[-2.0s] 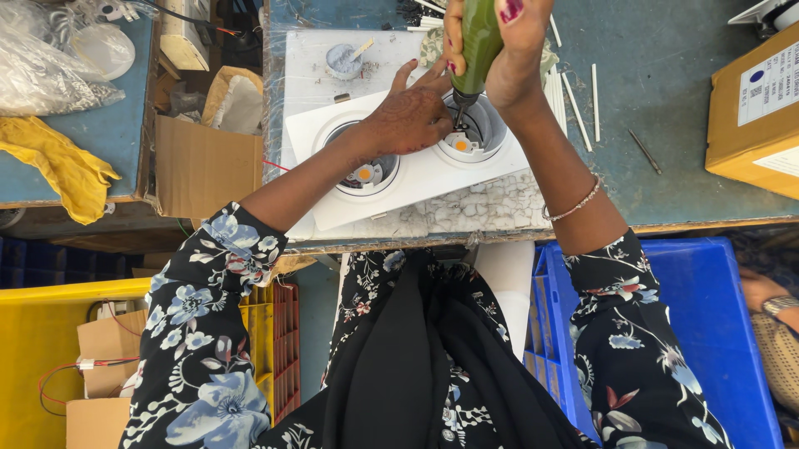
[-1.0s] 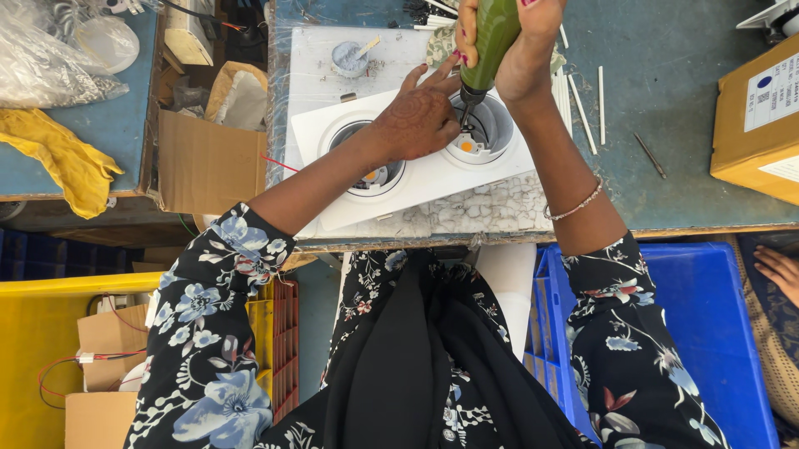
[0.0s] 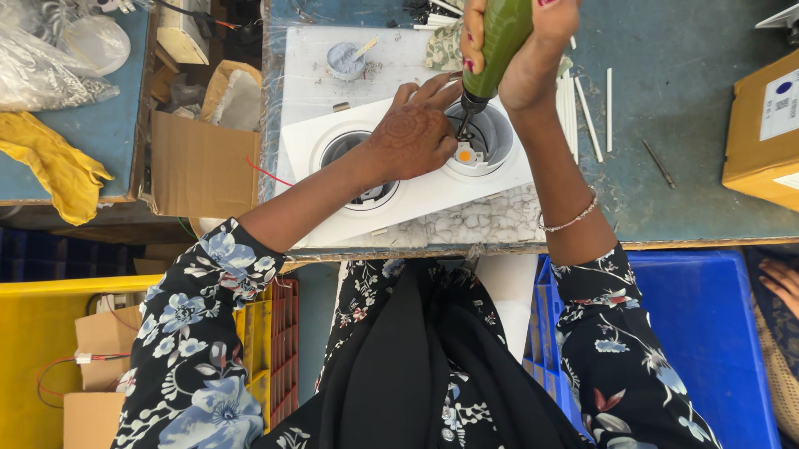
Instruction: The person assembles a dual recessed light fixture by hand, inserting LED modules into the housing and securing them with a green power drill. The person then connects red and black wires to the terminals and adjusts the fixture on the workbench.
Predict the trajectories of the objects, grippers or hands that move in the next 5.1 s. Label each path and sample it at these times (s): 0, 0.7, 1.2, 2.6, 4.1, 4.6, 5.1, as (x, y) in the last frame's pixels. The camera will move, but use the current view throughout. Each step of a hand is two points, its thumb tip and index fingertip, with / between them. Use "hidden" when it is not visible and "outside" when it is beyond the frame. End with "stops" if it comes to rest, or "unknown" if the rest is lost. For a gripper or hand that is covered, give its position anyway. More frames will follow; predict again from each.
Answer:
green power drill: (497, 47) (503, 47) (504, 44) (507, 43) (533, 52) (557, 45) (531, 54)
right hand: (558, 3)/(486, 24) outside/(493, 23) outside/(503, 7) outside/(499, 14) outside (525, 24)/outside outside

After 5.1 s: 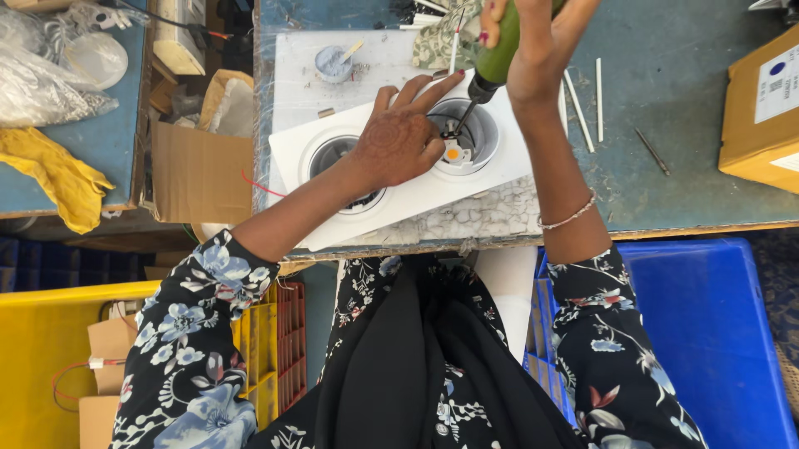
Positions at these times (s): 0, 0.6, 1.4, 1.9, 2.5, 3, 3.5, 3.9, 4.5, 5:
green power drill: (501, 47) (502, 38) (513, 40) (517, 46) (541, 43) hidden hidden hidden hidden hidden
white dual recessed light fixture: (403, 158) (406, 156) (411, 160) (408, 168) (412, 155) (400, 156) (402, 164) (404, 169) (415, 176) (434, 152)
left hand: (433, 146)/(417, 153) (436, 145)/(424, 149) (443, 146)/(426, 153) (441, 160)/(419, 165) (431, 135)/(451, 129) (321, 193)/(286, 153) (319, 203)/(307, 170) (314, 212)/(314, 209) (328, 227)/(325, 214) (341, 197)/(337, 186)
right hand: outside outside outside/(506, 17) (590, 11)/(502, 31) (532, 13)/(530, 22) (483, 129)/(502, 99) (483, 143)/(487, 133) (491, 148)/(492, 132) (508, 157)/(505, 140) (536, 150)/(534, 125)

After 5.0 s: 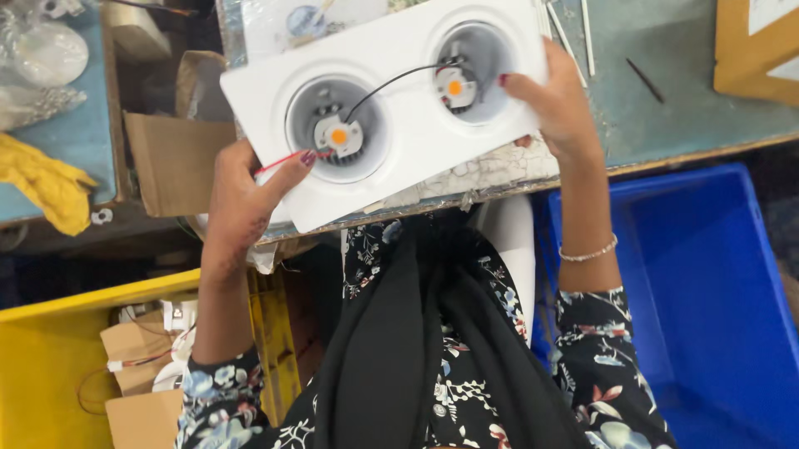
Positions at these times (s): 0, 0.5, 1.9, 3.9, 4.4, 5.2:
green power drill: hidden hidden hidden outside outside (402, 34)
white dual recessed light fixture: (397, 102) (583, 53) (433, 108) (442, 106) stops
left hand: (304, 166)/(301, 156) (427, 127)/(411, 59) (361, 189)/(340, 129) (353, 145)/(350, 123) stops
right hand: (507, 83)/(505, 54) (702, 92)/(699, 72) (512, 77)/(508, 69) outside outside outside

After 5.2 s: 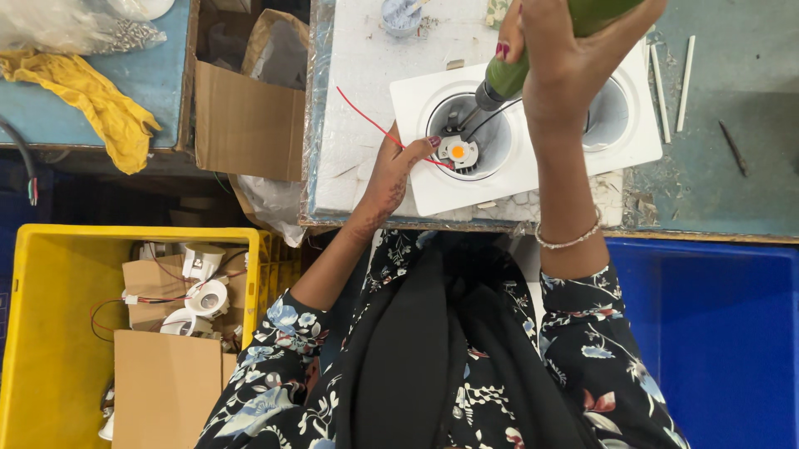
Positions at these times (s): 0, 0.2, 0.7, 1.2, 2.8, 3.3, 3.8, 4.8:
green power drill: (531, 52) (529, 51) (514, 54) (512, 53) hidden hidden hidden hidden
white dual recessed light fixture: (526, 125) (525, 125) (523, 125) (523, 123) (540, 136) (528, 132) (531, 128) (514, 121)
black wire: (502, 110) (502, 110) (502, 110) (502, 110) (502, 110) (502, 110) (502, 110) (682, 133)
left hand: (432, 143)/(435, 121) (432, 141)/(433, 122) (430, 141)/(432, 123) (430, 141)/(432, 120) (445, 111)/(394, 66) (481, 135)/(462, 126) (461, 112)/(468, 103) (479, 128)/(479, 114)

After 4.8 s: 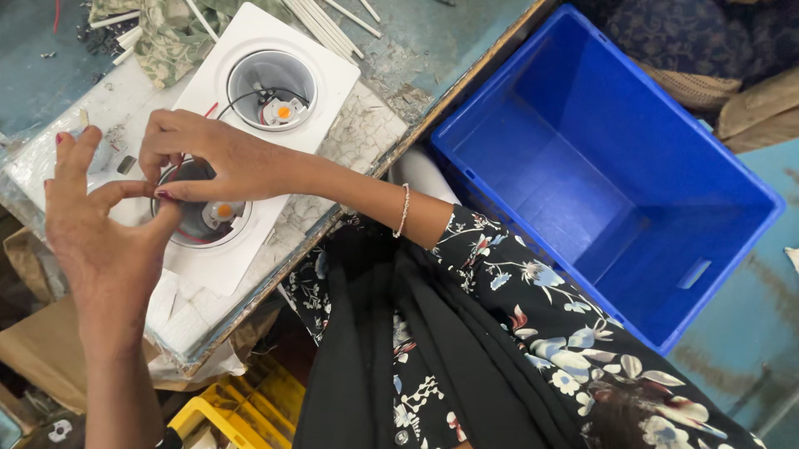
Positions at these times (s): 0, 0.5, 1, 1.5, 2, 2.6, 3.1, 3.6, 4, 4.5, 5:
black wire: (237, 100) (202, 89) (177, 95) (183, 80) (164, 85) (161, 97) (165, 97) (150, 105) (138, 111) (141, 107) (141, 105)
red wire: (210, 112) (110, 161) (99, 169) (84, 168) (51, 196) (60, 191) (66, 170) (74, 174) (64, 182) (75, 176) (51, 247)
small black wire connector: hidden (152, 171) (145, 175) (143, 158) (123, 162) (137, 154) (139, 161) (158, 154) (170, 166) (181, 167) (67, 154)
left hand: (174, 202)/(160, 191) (138, 188)/(130, 184) (134, 191)/(127, 191) (135, 174)/(118, 168) (110, 184)/(120, 184) (108, 191)/(109, 189) (118, 185)/(111, 199) (139, 190)/(129, 194) (145, 199)/(123, 193) (155, 201)/(134, 192) (22, 201)/(21, 188)
right hand: (165, 201)/(159, 180) (162, 185)/(139, 161) (145, 182)/(132, 172) (134, 153)/(127, 143) (144, 175)/(141, 171) (155, 169)/(148, 164) (145, 162)/(121, 146) (129, 150)/(134, 144) (150, 162)/(151, 147) (159, 156)/(160, 148) (122, 164)/(109, 150)

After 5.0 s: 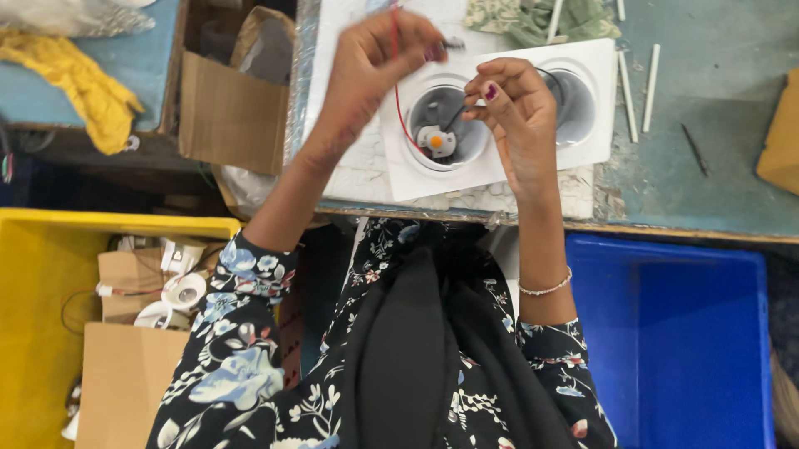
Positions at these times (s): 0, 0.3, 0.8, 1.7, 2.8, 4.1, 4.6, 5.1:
white dual recessed light fixture: (497, 118) (497, 118) (497, 118) (497, 122) (477, 117) (478, 116) (485, 108) (485, 108)
black wire: (539, 71) (518, 71) (469, 86) (483, 131) (437, 111) (421, 103) hidden hidden
red wire: (397, 87) (368, 100) (368, 100) (368, 100) (368, 100) (368, 100) (423, 77) (501, 62)
small black wire connector: (449, 46) (338, 51) (365, 81) (364, 88) stops
left hand: (428, 53)/(433, 45) (331, 58)/(332, 49) (363, 83)/(370, 72) (413, 119)/(413, 95) (410, 116)/(396, 79) (405, 70)/(406, 76) unknown
right hand: (489, 88)/(485, 72) (472, 93)/(470, 79) (468, 89)/(487, 78) (543, 60)/(560, 55) (436, 121)/(450, 122) (420, 114)/(423, 106) (427, 101)/(435, 113) (502, 60)/(491, 61)

